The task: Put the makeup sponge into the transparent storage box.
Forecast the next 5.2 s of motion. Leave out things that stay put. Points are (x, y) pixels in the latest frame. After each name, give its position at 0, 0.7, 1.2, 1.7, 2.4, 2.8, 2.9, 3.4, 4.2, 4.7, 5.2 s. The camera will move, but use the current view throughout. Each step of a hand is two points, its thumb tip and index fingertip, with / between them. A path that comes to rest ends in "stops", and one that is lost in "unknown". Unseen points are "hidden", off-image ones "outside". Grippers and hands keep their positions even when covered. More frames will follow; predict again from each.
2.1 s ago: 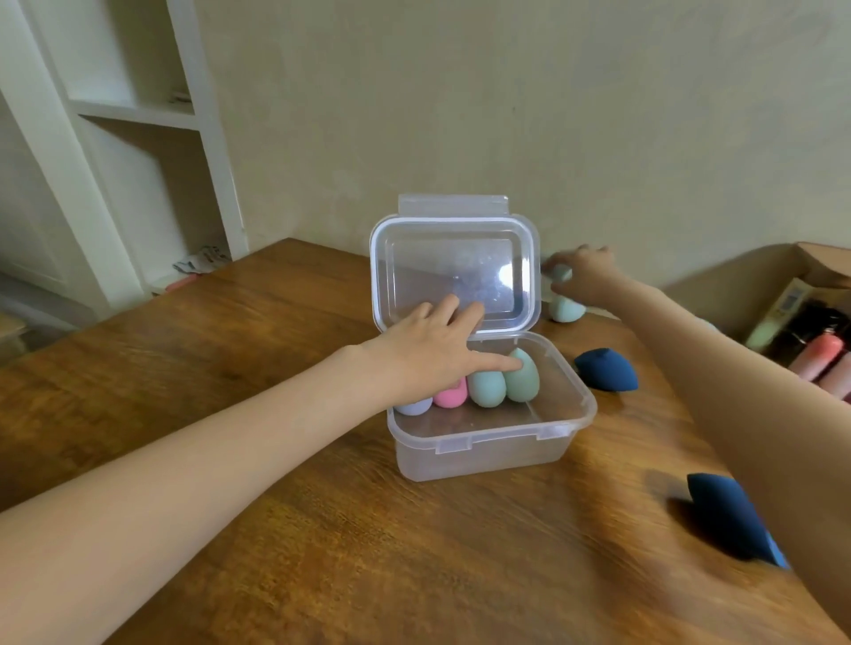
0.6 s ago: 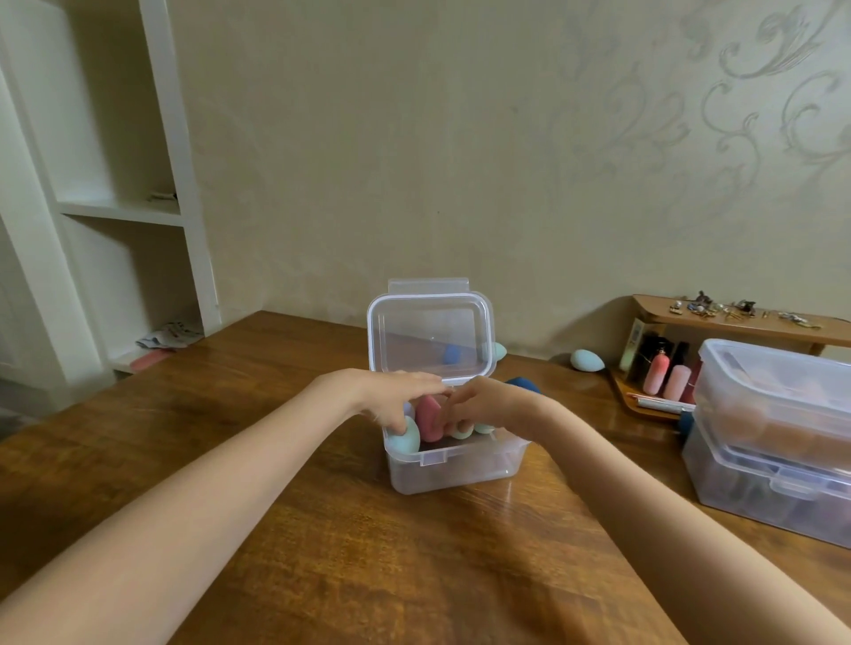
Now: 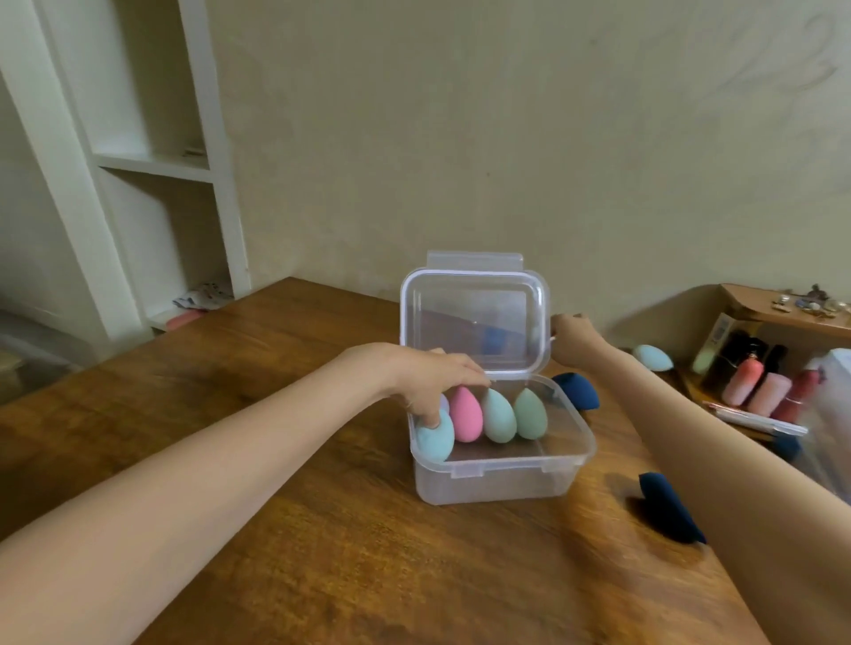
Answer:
pale blue makeup sponge: (435, 436) (432, 432) (433, 435) (473, 437) (472, 437) (480, 430) stops
mint green makeup sponge: (540, 336) (549, 332) (498, 415) (507, 436) (511, 436) (513, 436) (514, 435) (513, 436) (516, 445) stops
mint green makeup sponge: (652, 358) (652, 358) (652, 358) (652, 358) (652, 358) (645, 355) (643, 354) (637, 352) (554, 441) (544, 442) (544, 442)
dark blue makeup sponge: (669, 507) (669, 507) (669, 507) (669, 507) (669, 507) (669, 507) (669, 507) (669, 507) (669, 507) (669, 507) (688, 379)
left hand: (432, 414)/(491, 373) (434, 418)/(491, 372) (439, 426)/(491, 372) (483, 425)/(528, 370) (516, 419)/(530, 381) (527, 413)/(545, 376) (527, 414)/(546, 377) (524, 413)/(540, 378) (533, 422)/(538, 379) (539, 426)/(540, 381) (540, 430)/(541, 381)
right hand: (538, 343)/(534, 343) (540, 336)/(537, 332) (500, 429)/(484, 386) (503, 439)/(508, 413) (497, 441)/(519, 438) (629, 347)/(626, 351) (631, 362)/(635, 362) (642, 375)/(638, 368) (546, 432)/(534, 408) (625, 398)/(643, 399) (656, 397)/(657, 353)

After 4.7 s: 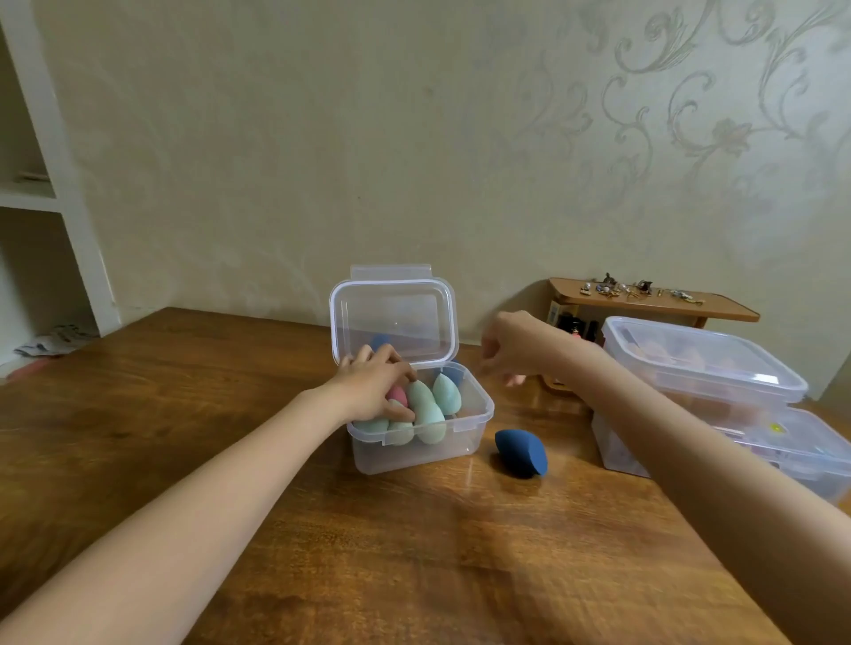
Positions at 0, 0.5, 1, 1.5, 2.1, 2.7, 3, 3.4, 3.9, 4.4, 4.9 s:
dark blue makeup sponge: (521, 452) (508, 352) (450, 403) (442, 403) stops
dark blue makeup sponge: (452, 375) (452, 375) (452, 375) (452, 375) (455, 364) (381, 405) (377, 406) (354, 425) (360, 439) (357, 438) (370, 438)
dark blue makeup sponge: (382, 343) (382, 343) (382, 343) (382, 343) (382, 343) hidden hidden hidden hidden hidden (421, 405)
left hand: (418, 411)/(419, 374) (419, 415)/(420, 374) (417, 413)/(420, 372) (424, 411)/(418, 370) (414, 412)/(412, 374) (402, 399)/(407, 374) (385, 363)/(393, 368) (355, 401)/(367, 402) (376, 417)/(381, 399) (375, 413)/(384, 398) (394, 417)/(410, 385)
right hand: (477, 376)/(491, 375) (496, 370)/(498, 337) (445, 407)/(442, 379) (465, 349)/(468, 339) (450, 374)/(459, 352) (395, 405)/(386, 394) (378, 403)/(380, 399) (353, 421)/(356, 413) (437, 346)/(439, 350) (436, 352)/(432, 357) (423, 400)/(420, 393)

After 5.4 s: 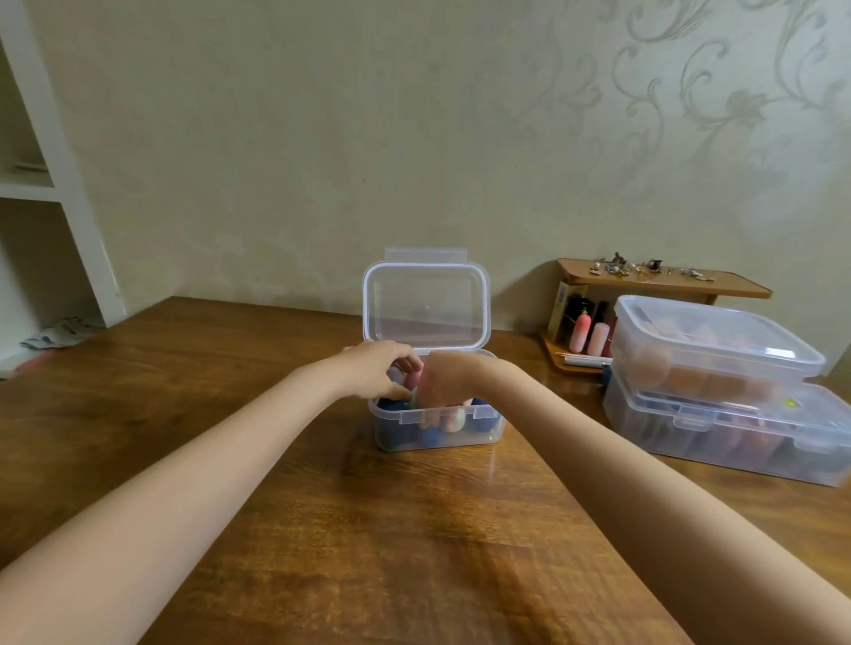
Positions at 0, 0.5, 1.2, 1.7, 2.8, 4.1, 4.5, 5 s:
dark blue makeup sponge: (608, 375) hidden hidden (601, 388) (462, 402) (455, 421) (455, 421) hidden
left hand: (411, 395)/(424, 370) (549, 358)/(549, 347) (657, 392)/(652, 377) (592, 397)/(600, 376) (432, 399)/(446, 403) (375, 288)/(361, 283) (411, 336)/(397, 286) (407, 427)/(411, 414)
right hand: (417, 418)/(421, 411) (665, 286)/(649, 293) (680, 326)/(657, 324) (601, 384)/(603, 355) (457, 408)/(451, 404) (466, 300)/(485, 292) (483, 304)/(488, 286) (467, 442)/(468, 392)

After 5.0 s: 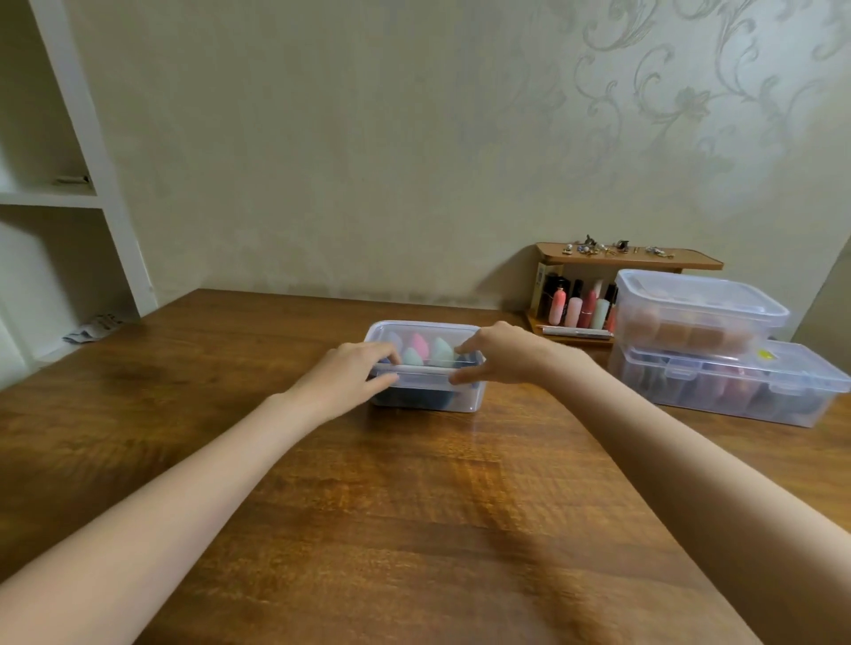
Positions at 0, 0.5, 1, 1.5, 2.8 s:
clear storage box with hinged lid: (425, 370) (426, 366) (600, 216) (701, 266) (443, 232)
clear box of peach sponges: (695, 313) (695, 313) (695, 313) (695, 313) (442, 279)
long clear cosmetics box: (727, 380) (727, 380) (727, 380) (727, 380) (459, 318)
left hand: (399, 371)/(403, 363) (402, 369)/(400, 357) (572, 220)/(564, 210) (618, 235)/(605, 240) (398, 250)/(409, 270)
right hand: (448, 383)/(451, 349) (455, 376)/(453, 346) (635, 225)/(648, 183) (822, 259)/(820, 248) (490, 305)/(506, 299)

